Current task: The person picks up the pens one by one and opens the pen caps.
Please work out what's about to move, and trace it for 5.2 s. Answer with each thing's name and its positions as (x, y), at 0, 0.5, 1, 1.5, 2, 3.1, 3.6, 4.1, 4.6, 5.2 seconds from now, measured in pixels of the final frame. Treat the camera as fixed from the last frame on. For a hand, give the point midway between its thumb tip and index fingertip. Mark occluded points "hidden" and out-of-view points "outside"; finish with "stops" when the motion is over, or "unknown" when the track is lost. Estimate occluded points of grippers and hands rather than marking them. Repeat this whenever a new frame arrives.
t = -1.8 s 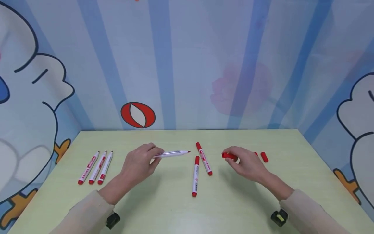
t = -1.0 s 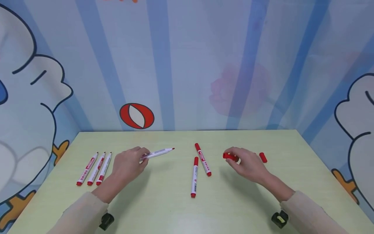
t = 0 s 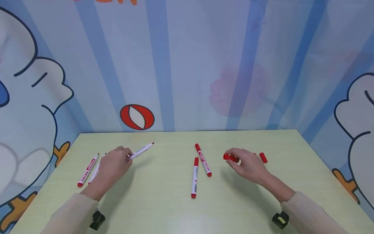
white marker pen with red end: (138, 153) (130, 154) (126, 159) (122, 163) (119, 163) (117, 164) stops
red pen cap: (230, 157) (230, 157) (229, 158) (228, 159) (228, 160) (227, 163) stops
left hand: (136, 156) (129, 158) (126, 164) (122, 167) (120, 167) (118, 168) (117, 167) stops

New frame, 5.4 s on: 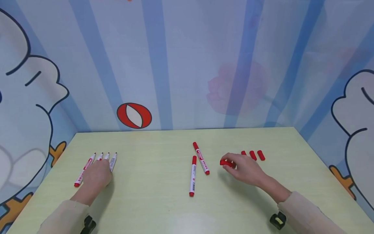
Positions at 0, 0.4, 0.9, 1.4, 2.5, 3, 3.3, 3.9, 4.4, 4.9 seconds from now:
red pen cap: (226, 162) (228, 162) (233, 155) (246, 147) (270, 148) (270, 151) (270, 152) (268, 152) hidden hidden
left hand: (112, 167) (113, 167) (114, 165) (119, 161) (140, 156) (150, 158) (154, 160) (160, 161) (166, 160) (178, 163)
right hand: (219, 162) (220, 161) (225, 154) (239, 146) (263, 148) (265, 152) (264, 153) (263, 152) (264, 151) (258, 143)

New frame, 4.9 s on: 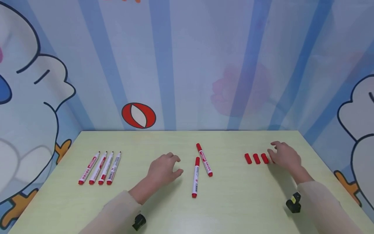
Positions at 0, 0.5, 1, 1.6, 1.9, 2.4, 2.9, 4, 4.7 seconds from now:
white marker pen with red end: (196, 179) (196, 179) (196, 178) (195, 177) (194, 174) (191, 174) (186, 173) (187, 165) (189, 163)
red pen cap: (198, 161) (198, 161) (197, 161) (198, 160) (200, 161) (199, 163) (197, 165) (202, 162) (206, 162)
left hand: (181, 163) (193, 166) (196, 173) (195, 175) (190, 175) (186, 175) (182, 172) (181, 163) (183, 161)
right hand: (262, 146) (243, 143) (228, 146) (223, 150) (222, 151) (219, 153) (213, 156) (205, 161) (202, 160)

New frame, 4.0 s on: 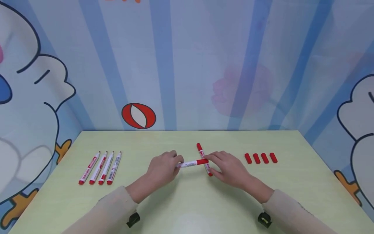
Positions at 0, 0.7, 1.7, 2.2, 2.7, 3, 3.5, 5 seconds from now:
white marker pen with red end: (187, 164) (189, 163) (188, 163) (189, 165) (172, 159) (170, 159) (166, 158) (143, 155)
red pen cap: (202, 162) (206, 162) (207, 162) (208, 163) (225, 157) stops
left hand: (181, 162) (183, 161) (180, 162) (181, 163) (168, 158) (165, 158) (160, 158) (140, 158)
right hand: (205, 161) (202, 160) (201, 161) (202, 162) (216, 157) stops

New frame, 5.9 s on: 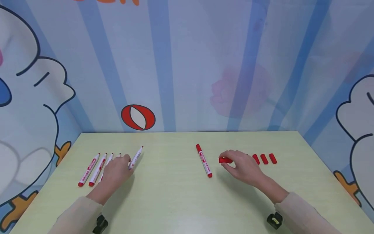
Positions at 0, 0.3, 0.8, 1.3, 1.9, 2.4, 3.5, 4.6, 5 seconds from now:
white marker pen with red end: (135, 160) (132, 162) (129, 164) (129, 163) (129, 163) (127, 159) (126, 157) (128, 162) (131, 163)

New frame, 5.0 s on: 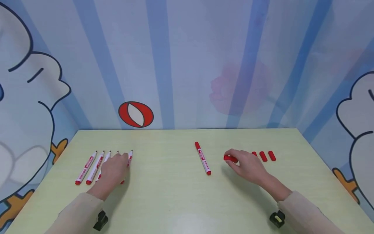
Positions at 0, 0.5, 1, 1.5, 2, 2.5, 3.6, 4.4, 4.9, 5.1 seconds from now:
white marker pen with red end: (129, 161) (124, 161) (123, 161) (124, 160) (125, 157) (128, 151) hidden (126, 162) stops
red pen cap: (230, 158) (228, 160) (227, 161) (226, 161) (225, 163) (222, 165) (244, 150) (279, 142) (280, 151) (280, 153)
left hand: (131, 161) (126, 161) (125, 162) (124, 161) (127, 161) (130, 157) (133, 158) (150, 156) (161, 157) (161, 158)
right hand: (222, 157) (221, 159) (219, 159) (219, 160) (218, 161) (214, 164) (236, 149) (268, 141) (273, 151) (274, 153)

